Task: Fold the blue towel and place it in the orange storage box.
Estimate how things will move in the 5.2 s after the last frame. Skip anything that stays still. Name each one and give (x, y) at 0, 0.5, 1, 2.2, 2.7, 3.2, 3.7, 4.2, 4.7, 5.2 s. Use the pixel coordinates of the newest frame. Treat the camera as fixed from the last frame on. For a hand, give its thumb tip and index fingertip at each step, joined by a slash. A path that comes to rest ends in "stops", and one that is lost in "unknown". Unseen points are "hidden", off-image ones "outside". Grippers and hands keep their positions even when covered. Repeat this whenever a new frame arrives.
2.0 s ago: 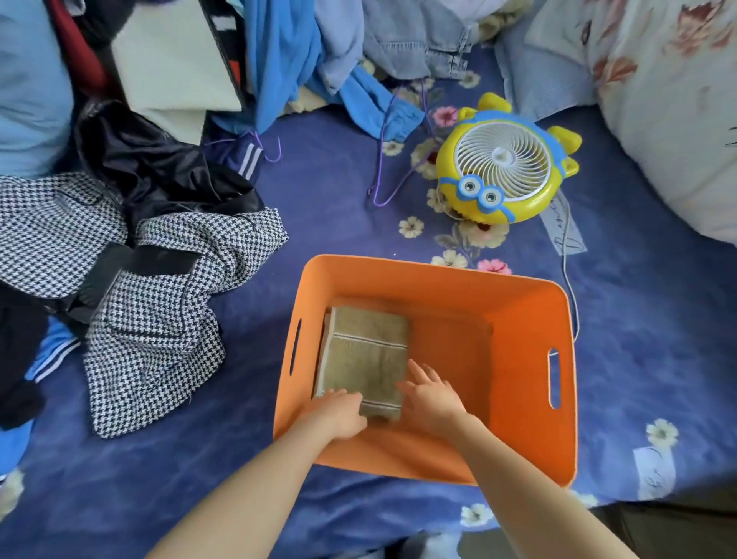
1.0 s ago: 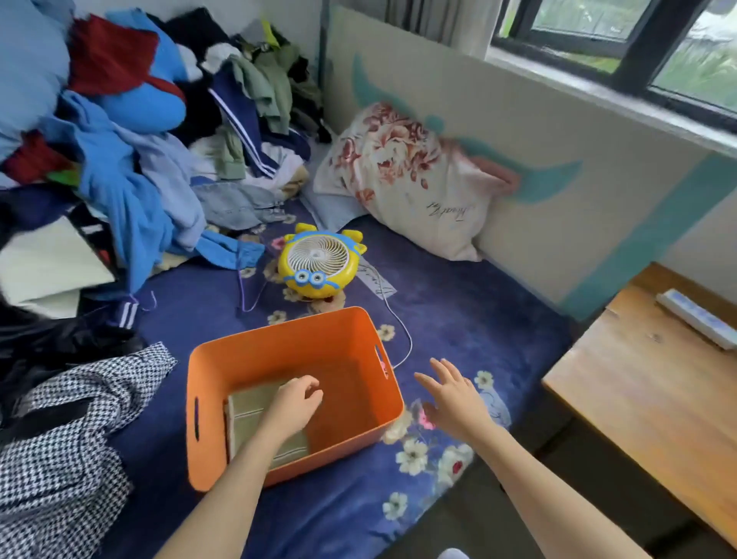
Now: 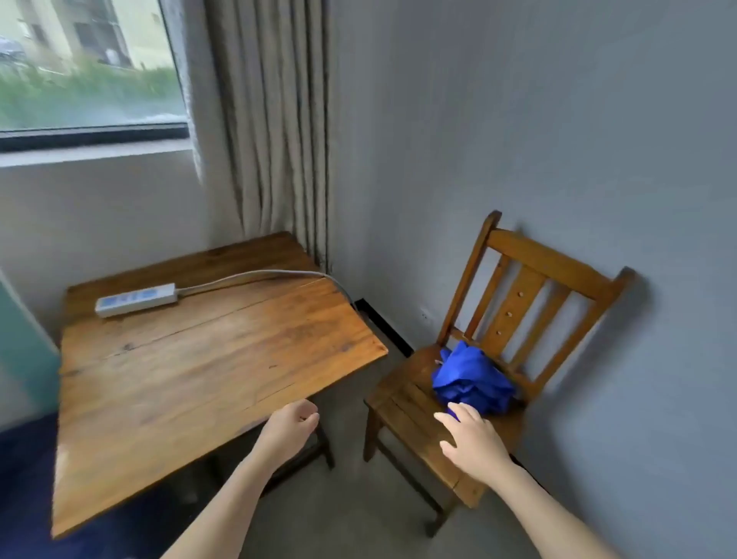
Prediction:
blue towel: (470, 375) (470, 375) (470, 375) (470, 375) (472, 370) (480, 349) (496, 295) (515, 269) (540, 286) (528, 292)
left hand: (317, 410)/(318, 403) (363, 367)/(367, 371) (408, 375)/(410, 380) (460, 360)/(454, 350) (467, 371)/(468, 369) (490, 315)/(485, 330) (503, 251)/(513, 245) (485, 237)/(489, 238) (548, 227)/(545, 223) (544, 231)/(549, 232)
right hand: (440, 435)/(433, 405) (470, 413)/(473, 392) (522, 430)/(523, 412) (490, 376)/(496, 366) (475, 379)/(490, 365) (492, 364)/(493, 356) (557, 319)/(558, 316) (603, 218)/(599, 212) (547, 225)/(545, 221) (543, 247)/(545, 246)

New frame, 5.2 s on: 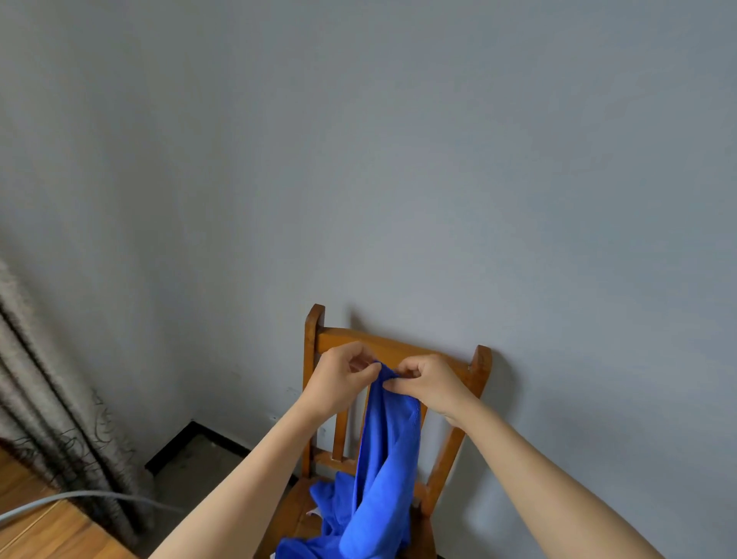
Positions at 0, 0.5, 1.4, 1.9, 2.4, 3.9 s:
blue towel: (386, 467) (378, 451) (329, 339) (361, 455) outside outside
left hand: (376, 360)/(382, 364) (320, 327)/(326, 331) (207, 223)/(209, 228) (117, 367)/(125, 389) outside outside
right hand: (382, 383)/(385, 384) (432, 436)/(446, 438) (454, 254)/(458, 251) (507, 328)/(514, 329) (497, 507)/(496, 511) (401, 550)/(419, 555)

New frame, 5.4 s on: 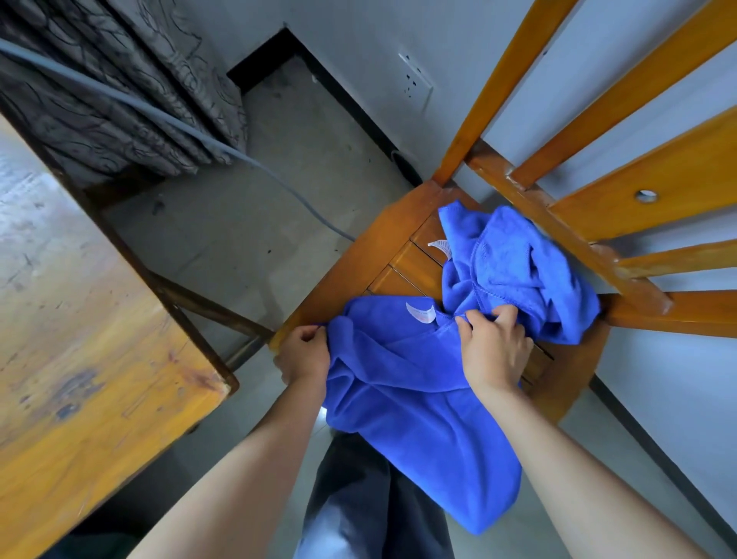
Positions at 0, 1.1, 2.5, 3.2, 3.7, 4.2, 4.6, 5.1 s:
blue towel: (415, 398) (452, 431) hidden hidden (482, 492) (450, 439) (444, 405) (439, 402)
left hand: (317, 329)/(325, 329) (370, 348)/(374, 356) unknown
right hand: (468, 317)/(471, 324) (579, 393)/(577, 400) unknown

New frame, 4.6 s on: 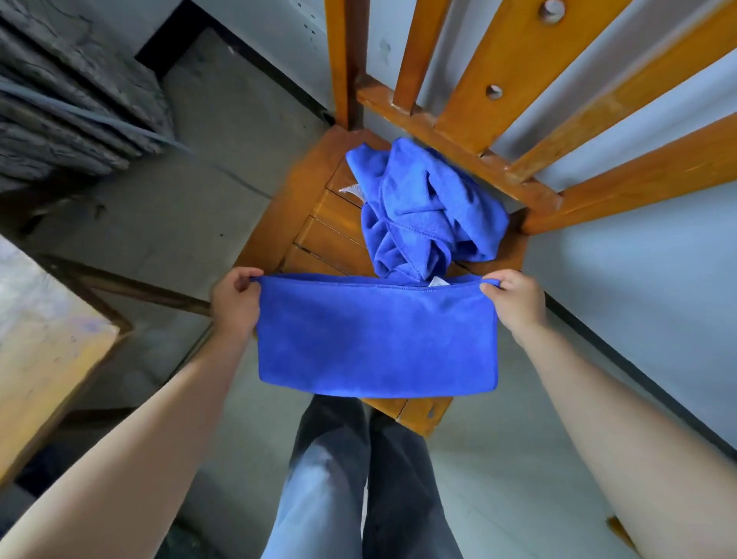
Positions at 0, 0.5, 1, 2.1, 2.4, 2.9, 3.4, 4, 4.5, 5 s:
blue towel: (378, 337) (377, 337) (409, 343) (361, 363) (364, 359) (366, 352) (369, 356) (370, 362) (399, 380) (508, 270)
left hand: (250, 285)/(260, 272) (279, 330)/(266, 307) (336, 423)/(340, 381) (319, 348)/(303, 319) (335, 395)/(339, 350) (345, 440)/(345, 370) (341, 392)/(350, 371) (346, 396)/(354, 374) (345, 407)/(357, 381) (481, 382)/(472, 236)
right hand: (486, 285)/(482, 281) (463, 351)/(483, 335) (510, 367)/(518, 372) (367, 390)/(371, 381) (398, 379)/(391, 347) (404, 426)/(393, 379) (406, 417)/(390, 403) (399, 410)/(376, 398) (440, 413)/(420, 403) (652, 378)/(670, 297)

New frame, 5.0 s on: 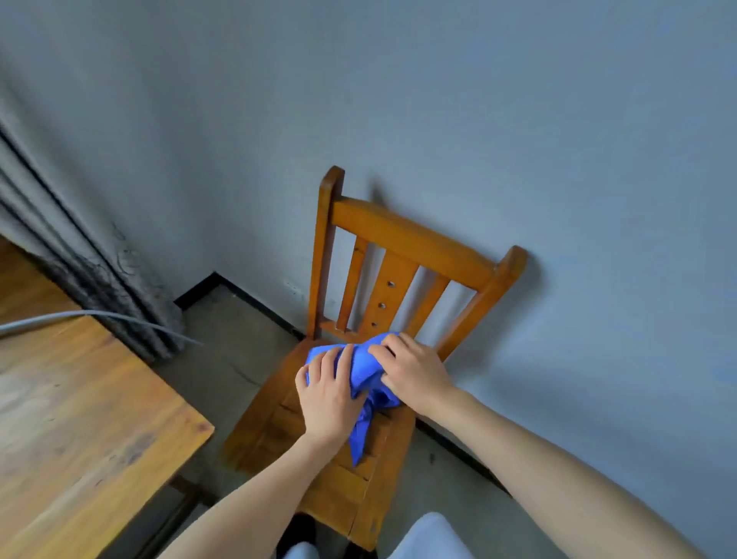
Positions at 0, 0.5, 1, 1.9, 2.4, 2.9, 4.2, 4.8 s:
blue towel: (359, 361) (322, 353) outside hidden hidden hidden hidden hidden
left hand: (365, 403)/(353, 356) (286, 395)/(287, 354) outside unknown
right hand: (388, 378)/(378, 358) (363, 329)/(350, 330) outside unknown

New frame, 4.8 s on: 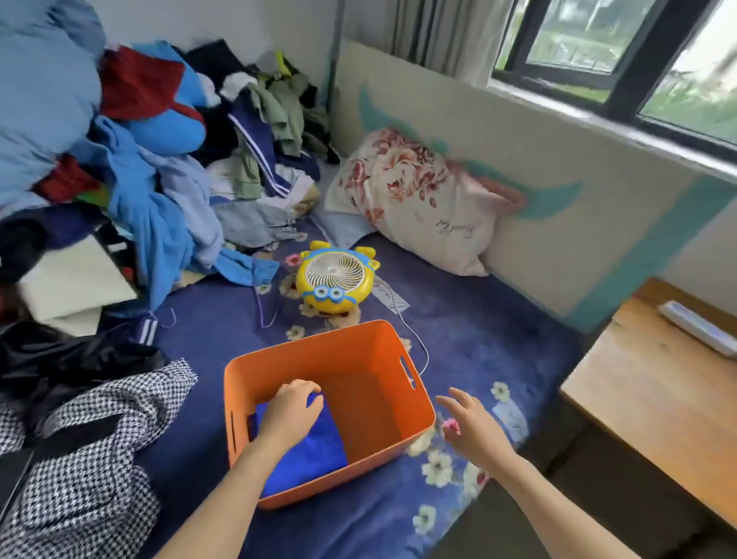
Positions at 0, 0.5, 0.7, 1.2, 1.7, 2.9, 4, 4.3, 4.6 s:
left hand: (316, 392)/(318, 387) (442, 467)/(438, 459) outside/(525, 550) outside outside outside outside outside unknown
right hand: (443, 421)/(431, 389) (607, 557)/(599, 504) outside outside outside outside outside unknown

